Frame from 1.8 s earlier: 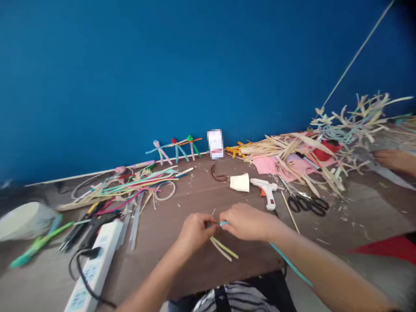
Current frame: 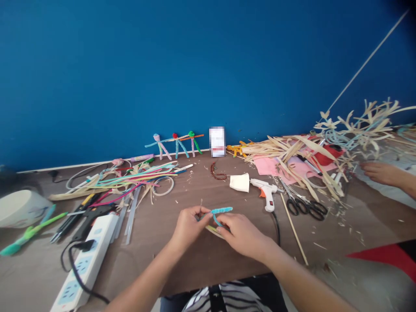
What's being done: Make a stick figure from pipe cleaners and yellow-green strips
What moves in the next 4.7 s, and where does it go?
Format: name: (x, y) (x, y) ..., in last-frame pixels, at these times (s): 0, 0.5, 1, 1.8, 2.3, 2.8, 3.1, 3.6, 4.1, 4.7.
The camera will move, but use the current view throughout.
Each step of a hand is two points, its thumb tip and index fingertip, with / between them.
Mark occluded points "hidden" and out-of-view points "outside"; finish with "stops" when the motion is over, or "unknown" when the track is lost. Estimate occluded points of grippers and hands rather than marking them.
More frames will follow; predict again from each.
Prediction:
blue pipe cleaner figure with yellow-green strips: (216, 217) (221, 233) (216, 217) (221, 229) (217, 212) stops
left hand: (211, 214)/(213, 216) (219, 229)/(219, 230) (212, 213)/(212, 217) (217, 226)/(218, 227) (214, 210)/(214, 213) (207, 210)/(211, 207) (208, 214)/(211, 207) (207, 203)/(214, 205) (206, 207)/(217, 205) (216, 209)/(216, 206)
right hand: (220, 228)/(218, 231) (223, 215)/(221, 216) (219, 220)/(218, 226) (223, 217)/(221, 219) (214, 210)/(213, 214) (217, 209)/(216, 213) stops

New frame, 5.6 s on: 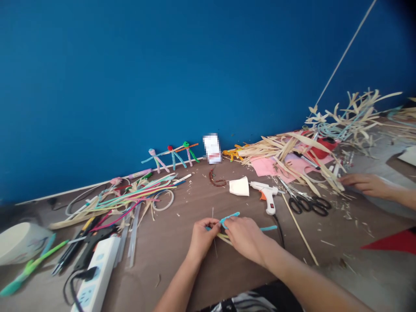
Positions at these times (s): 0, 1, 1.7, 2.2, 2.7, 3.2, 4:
blue pipe cleaner figure with yellow-green strips: (222, 224) (220, 229) (227, 241) (224, 228) (222, 234) (225, 241) (222, 225)
left hand: (221, 224)/(222, 226) (216, 227)/(219, 228) (223, 239)/(224, 240) (218, 227)/(219, 228) (219, 234)/(223, 234) (220, 237)/(222, 240) (219, 225)/(219, 224)
right hand: (228, 230)/(225, 230) (227, 231)/(225, 233) (225, 227)/(226, 228) (223, 229)/(224, 234) (231, 236)/(231, 243) (226, 226)/(228, 232) (222, 221)/(221, 227)

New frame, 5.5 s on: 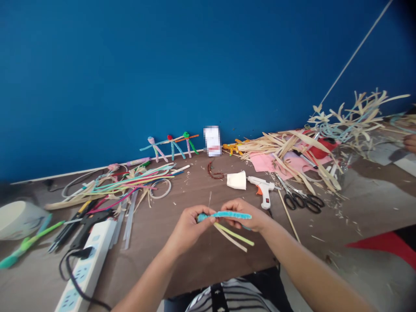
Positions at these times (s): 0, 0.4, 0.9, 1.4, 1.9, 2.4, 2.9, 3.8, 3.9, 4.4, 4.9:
blue pipe cleaner figure with yellow-green strips: (221, 219) (217, 210) (217, 210) (219, 225) (217, 212) (219, 226) (219, 216) (216, 218) (216, 221) (224, 221) (219, 215)
left hand: (215, 218)/(217, 219) (209, 210)/(211, 211) (209, 213)/(212, 212) (214, 222)/(216, 222) (211, 212)/(211, 211) (217, 224)/(218, 225) (213, 215)/(213, 215) (212, 217)/(216, 217) (214, 219)/(217, 221) (217, 218)/(216, 219) (214, 215)/(216, 213)
right hand: (221, 216)/(221, 223) (219, 221)/(213, 223) (223, 219)/(220, 218) (221, 210)/(218, 211) (215, 216)/(215, 225) (223, 214)/(221, 215) (217, 218)/(221, 224) (223, 226)/(219, 226) (224, 219)/(223, 224) (219, 215)/(222, 222) (223, 222)/(219, 224)

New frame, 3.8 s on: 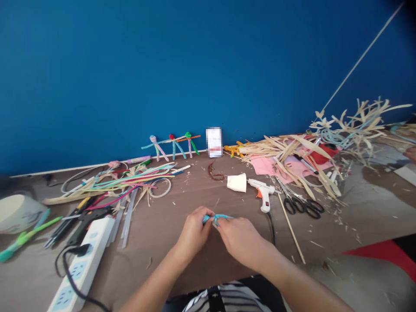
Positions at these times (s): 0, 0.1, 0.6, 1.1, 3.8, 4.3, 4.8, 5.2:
blue pipe cleaner figure with yellow-green strips: (216, 219) (216, 223) (223, 223) (219, 217) (223, 223) (220, 219) (227, 230) (222, 217)
black power plug with cord: (82, 250) (82, 250) (82, 250) (82, 250) hidden (68, 250) stops
right hand: (222, 228)/(218, 228) (224, 221)/(222, 226) (219, 217)/(222, 223) (223, 224)/(219, 226) (222, 212)/(223, 215) (221, 210)/(221, 212) (222, 216)/(223, 213) (217, 216)/(221, 218)

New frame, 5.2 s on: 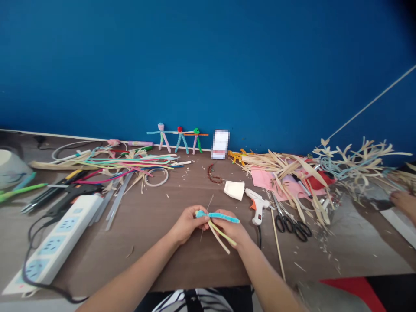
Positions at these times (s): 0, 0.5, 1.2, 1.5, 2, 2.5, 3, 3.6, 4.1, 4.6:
blue pipe cleaner figure with yellow-green strips: (215, 220) (214, 213) (216, 226) (219, 227) (217, 217) (215, 212) (214, 211) (217, 221) (220, 224) (219, 218)
left hand: (210, 217)/(208, 216) (211, 212)/(208, 213) (214, 224)/(212, 221) (214, 227)/(213, 225) (212, 214)/(209, 214) (211, 208)/(208, 208) (208, 211)/(209, 211) (210, 216)/(211, 216) (210, 219)/(215, 221) (212, 214)/(211, 213)
right hand: (211, 218)/(213, 221) (217, 223)/(212, 222) (215, 216)/(214, 219) (214, 217)/(216, 219) (212, 215)/(213, 219) (216, 215)/(210, 213) (219, 218)/(214, 217) (215, 212)/(214, 215) (214, 215)/(216, 216) (213, 210)/(214, 209)

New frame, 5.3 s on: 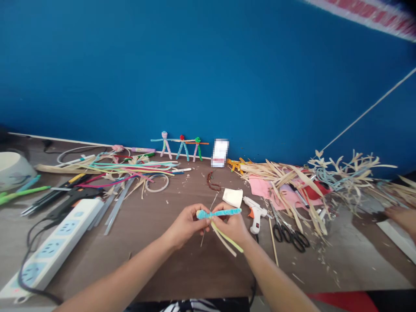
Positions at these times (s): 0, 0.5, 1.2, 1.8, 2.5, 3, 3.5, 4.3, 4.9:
blue pipe cleaner figure with yellow-green strips: (216, 218) (220, 219) (218, 219) (217, 222) (213, 217) (213, 215) (213, 215) (211, 215) (201, 217)
left hand: (214, 220)/(210, 218) (210, 220)/(212, 219) (214, 219)/(211, 216) (212, 224)/(208, 219) (208, 217)/(205, 215) (210, 217)/(207, 209) (205, 218)/(206, 215) (204, 218)/(204, 213) (201, 208)/(199, 211)
right hand: (214, 217)/(214, 217) (213, 216)/(215, 219) (215, 218)/(212, 216) (215, 221)/(213, 220) (208, 218)/(209, 216) (211, 215)/(209, 214) (207, 216)/(207, 219) (204, 215)/(207, 217) (209, 222)/(203, 218)

